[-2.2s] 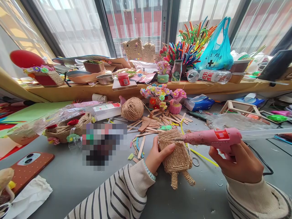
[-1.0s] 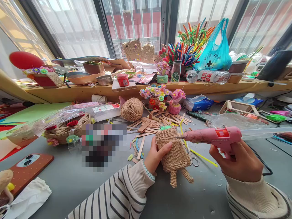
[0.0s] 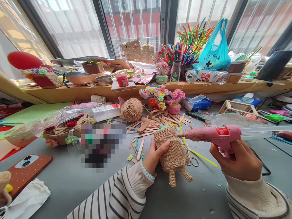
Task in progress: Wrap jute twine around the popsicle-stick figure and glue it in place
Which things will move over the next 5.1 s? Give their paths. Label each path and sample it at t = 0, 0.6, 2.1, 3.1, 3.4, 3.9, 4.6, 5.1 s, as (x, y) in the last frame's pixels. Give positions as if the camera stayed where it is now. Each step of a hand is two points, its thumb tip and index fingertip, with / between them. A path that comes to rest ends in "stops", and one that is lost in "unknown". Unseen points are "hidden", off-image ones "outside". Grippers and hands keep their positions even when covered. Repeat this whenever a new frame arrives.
right hand: (215, 141)/(218, 146) (214, 140)/(221, 149) (214, 139)/(215, 141) (216, 142)/(224, 150) (217, 143)/(226, 154) (216, 142)/(218, 145) (215, 142)/(217, 143) (216, 143)/(218, 145)

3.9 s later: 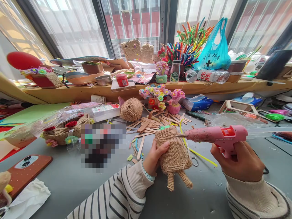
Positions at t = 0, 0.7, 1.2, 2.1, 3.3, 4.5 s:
pink hot glue gun: (222, 136) (220, 136) (220, 136) (221, 135) (217, 134) (215, 133)
right hand: (216, 142)/(218, 145) (215, 142)/(217, 142) (217, 142)/(218, 145) (218, 141)/(223, 149) (216, 141)/(220, 149) (209, 139)/(217, 144)

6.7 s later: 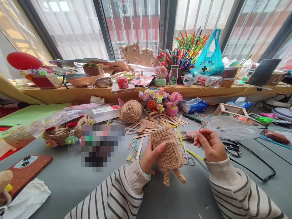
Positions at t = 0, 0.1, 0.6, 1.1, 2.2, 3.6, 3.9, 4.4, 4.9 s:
twine-wrapped popsicle-stick figure: (167, 151) (168, 151) (172, 157) (172, 158) (172, 158) (173, 160) stops
short strand of jute twine: (200, 130) (200, 127) (188, 142) (186, 150) (205, 136) (181, 152) (181, 152) (179, 152) (178, 153)
left hand: (166, 142)/(161, 133) (168, 143)/(162, 134) (175, 149)/(165, 136) (174, 150)/(165, 136) (175, 150)/(165, 137) (176, 154)/(165, 138) (175, 152)/(165, 138) (172, 149)/(165, 137) (170, 146)/(165, 138)
right hand: (197, 133)/(198, 134) (199, 134)/(199, 135) (193, 145)/(190, 144) (192, 149)/(189, 151) (208, 136)/(206, 132) (184, 153)/(183, 152) (184, 153)/(183, 153) (184, 154)/(182, 154) (183, 154)/(181, 155)

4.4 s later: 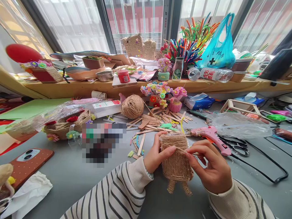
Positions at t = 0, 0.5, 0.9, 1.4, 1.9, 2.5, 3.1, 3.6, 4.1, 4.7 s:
left hand: (176, 147)/(168, 134) (173, 144)/(167, 134) (175, 145)/(167, 135) (175, 144)/(167, 135) (176, 147)/(167, 134) (176, 149)/(168, 135) (176, 148)/(167, 135) (173, 146)/(167, 135) (168, 143)/(173, 134) (171, 144)/(179, 136)
right hand: (188, 152)/(187, 153) (188, 153)/(185, 153) (188, 153)/(186, 151) (188, 150)/(184, 150) (188, 151)/(183, 151) (188, 152)/(184, 152) (189, 153)/(184, 151) (193, 149)/(190, 150) (197, 148)/(195, 149) (199, 148)/(196, 149)

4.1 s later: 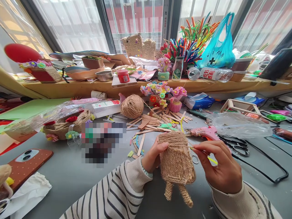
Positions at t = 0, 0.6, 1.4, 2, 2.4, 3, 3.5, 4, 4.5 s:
left hand: (169, 143)/(173, 134) (171, 144)/(179, 136) (169, 144)/(179, 135) (172, 143)/(183, 140) (166, 140)/(180, 144) (167, 140)/(182, 144) (167, 140)/(183, 146) stops
right hand: (197, 149)/(195, 149) (199, 148)/(196, 149) (196, 149)/(192, 150) (195, 150)/(191, 151) (199, 150)/(193, 149) (199, 153)/(191, 150) (199, 153)/(189, 150) (198, 153)/(189, 150) (198, 154)/(187, 150)

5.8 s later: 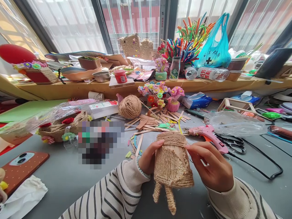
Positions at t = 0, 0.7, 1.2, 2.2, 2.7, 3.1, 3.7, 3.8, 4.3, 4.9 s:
twine-wrapped popsicle-stick figure: (172, 161) (168, 151) (167, 150) (164, 148) (165, 152) (166, 154) stops
small metal scissors: (191, 158) (191, 158) (188, 151) (193, 137) (193, 159) (191, 160) stops
left hand: (166, 140)/(184, 146) (163, 135)/(172, 135) (157, 136)/(162, 128) (155, 132)/(164, 130) (155, 138)/(161, 128) (156, 140)/(160, 125) (158, 141)/(162, 126) stops
right hand: (193, 151)/(185, 148) (196, 140)/(192, 137) (186, 150)/(192, 157) (190, 142)/(195, 149) (210, 175)/(201, 188) (200, 173)/(197, 191) (196, 174)/(193, 187) (197, 175)/(192, 185) (197, 174)/(195, 189) (198, 171)/(196, 183)

